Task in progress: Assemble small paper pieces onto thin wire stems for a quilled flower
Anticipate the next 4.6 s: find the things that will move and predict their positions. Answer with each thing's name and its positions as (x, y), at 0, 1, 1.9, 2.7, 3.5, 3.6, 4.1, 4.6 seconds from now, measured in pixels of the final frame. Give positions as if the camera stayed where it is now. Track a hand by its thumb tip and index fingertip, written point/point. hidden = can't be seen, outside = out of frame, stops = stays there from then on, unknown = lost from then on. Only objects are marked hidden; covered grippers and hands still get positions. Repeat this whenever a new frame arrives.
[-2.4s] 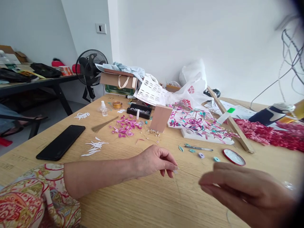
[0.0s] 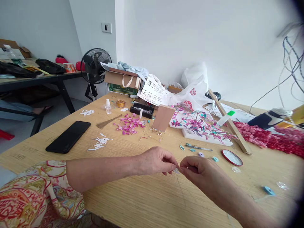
thin wire stem with small paper piece: (177, 171) (176, 172) (176, 171) (173, 161) (173, 160) (173, 159) (172, 160) (169, 159)
pale teal thread: (257, 200) (257, 200) (255, 199) (251, 200) (227, 199) stops
left hand: (177, 169)/(180, 172) (177, 170)/(178, 171) (177, 171)/(177, 172) (175, 161)/(173, 162) (176, 157)/(174, 159) (176, 157)/(173, 159) (177, 158)/(173, 159) (174, 157)/(171, 158)
right hand: (182, 165)/(185, 176) (181, 166)/(182, 176) (181, 167)/(181, 176) (176, 161)/(178, 171) (172, 162)/(172, 167) (173, 161)/(173, 164) (172, 161)/(175, 169) (174, 160)/(173, 166)

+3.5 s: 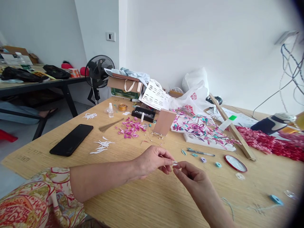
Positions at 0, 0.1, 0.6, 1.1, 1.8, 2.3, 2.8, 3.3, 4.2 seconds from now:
thin wire stem with small paper piece: (175, 165) (174, 164) (173, 165) (171, 164) (168, 159) (172, 173) (169, 173) (169, 178) (166, 170)
pale teal thread: (230, 206) (230, 206) (229, 206) (228, 205) (228, 203) (255, 209) (249, 207) (230, 206) (262, 209)
left hand: (178, 162)/(175, 164) (178, 162)/(175, 164) (179, 163)/(174, 164) (175, 161)/(173, 163) (170, 159)/(169, 161) (176, 173)/(174, 173) (170, 172)/(172, 177) (175, 178)/(172, 179) (168, 169)/(170, 174)
right hand: (173, 167)/(173, 173) (175, 166)/(175, 169) (174, 166)/(176, 174) (176, 165)/(174, 171) (172, 168)/(171, 175) (177, 167)/(177, 176) (177, 172)/(178, 180) (181, 171)/(184, 180) (180, 168)/(182, 180)

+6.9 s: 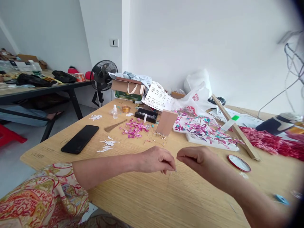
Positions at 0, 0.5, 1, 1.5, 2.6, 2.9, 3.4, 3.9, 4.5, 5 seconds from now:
thin wire stem with small paper piece: (171, 172) (168, 149) (174, 174) (168, 152) (170, 162) (173, 164) (168, 158) (170, 163) (168, 161) (170, 160)
pale teal thread: (233, 208) (221, 185) (228, 205) (221, 186) (246, 194) (240, 189) (230, 190) (233, 188) (234, 191) (233, 191)
left hand: (174, 170)/(175, 174) (170, 149)/(170, 150) (175, 172)/(176, 177) (168, 152)/(168, 154) (169, 161)/(170, 166) (176, 161)/(174, 163) (167, 156)/(168, 161) (172, 161)/(170, 162) (168, 161)/(168, 167) (173, 157)/(170, 158)
right hand: (179, 158)/(178, 166) (172, 161)/(169, 165) (182, 162)/(182, 171) (171, 163)/(170, 170) (175, 162)/(177, 170) (174, 157)/(173, 163) (175, 165)/(175, 172) (173, 157)/(172, 164) (177, 163)/(174, 169) (174, 161)/(174, 167)

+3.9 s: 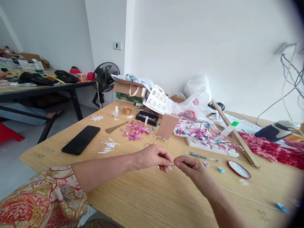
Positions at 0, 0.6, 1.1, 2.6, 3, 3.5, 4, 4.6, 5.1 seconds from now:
thin wire stem with small paper piece: (171, 167) (170, 165) (172, 164) (166, 151) (164, 154) (162, 153) (162, 149) stops
pale teal thread: (235, 194) (236, 197) (235, 197) (216, 174) (220, 175) (208, 170) (203, 167) stops
left hand: (174, 165)/(172, 166) (169, 165)/(169, 171) (175, 161)/(172, 162) (169, 149)/(167, 151) (165, 152)/(165, 153) (165, 150)/(164, 152) (165, 146)/(163, 149) (163, 148)/(163, 149) (163, 149)/(162, 152)
right hand: (174, 161)/(173, 168) (178, 167)/(175, 173) (176, 165)/(175, 171) (169, 150)/(167, 155) (171, 151)/(167, 152) (171, 150)/(168, 156) (163, 148)/(164, 149) (163, 148)/(165, 153) (161, 149)/(163, 154)

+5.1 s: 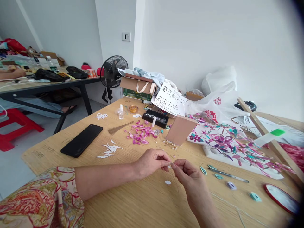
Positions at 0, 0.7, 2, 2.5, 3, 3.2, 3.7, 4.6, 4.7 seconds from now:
thin wire stem with small paper piece: (171, 164) (171, 164) (170, 164) (169, 165) (169, 165) (168, 165) (166, 166) (166, 167) (168, 170)
pale teal thread: (236, 208) (237, 210) (235, 209) (236, 211) (237, 212) (238, 213) (241, 221) hidden hidden
left hand: (174, 164)/(172, 166) (174, 161)/(172, 165) (172, 162)/(169, 165) (172, 163)/(169, 166) (171, 165)/(168, 167) (169, 164)/(167, 166) (170, 164)/(166, 167) (166, 166)/(165, 173) (166, 170)/(166, 177)
right hand: (172, 163)/(174, 169) (173, 163)/(173, 168) (171, 165)/(171, 169) (171, 164)/(172, 170) (170, 165)/(171, 170) (169, 164)/(170, 169) (168, 166)/(168, 173) (169, 171)/(166, 175) (171, 171)/(168, 177)

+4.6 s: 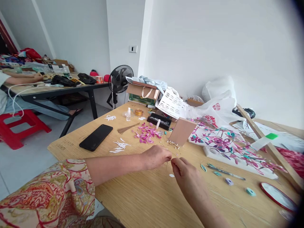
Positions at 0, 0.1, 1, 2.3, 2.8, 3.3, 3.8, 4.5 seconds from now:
thin wire stem with small paper piece: (170, 160) (172, 162) (173, 154) (173, 158) (176, 175) (174, 164) (175, 165) (176, 170)
pale teal thread: hidden hidden hidden (241, 220) (240, 219) (239, 218) (226, 209) (210, 198)
left hand: (170, 159)/(170, 165) (171, 162)/(171, 168) (174, 152)/(172, 155) (174, 157)/(173, 162) (180, 174)/(179, 176) (178, 163)/(174, 163) (179, 164)/(174, 165) (180, 169)/(175, 169)
right hand: (173, 163)/(170, 168) (175, 163)/(172, 168) (175, 163)/(174, 168) (178, 172)/(176, 178) (183, 164)/(181, 172) (174, 168)/(174, 175) (195, 165)/(193, 164) (189, 171)/(187, 172)

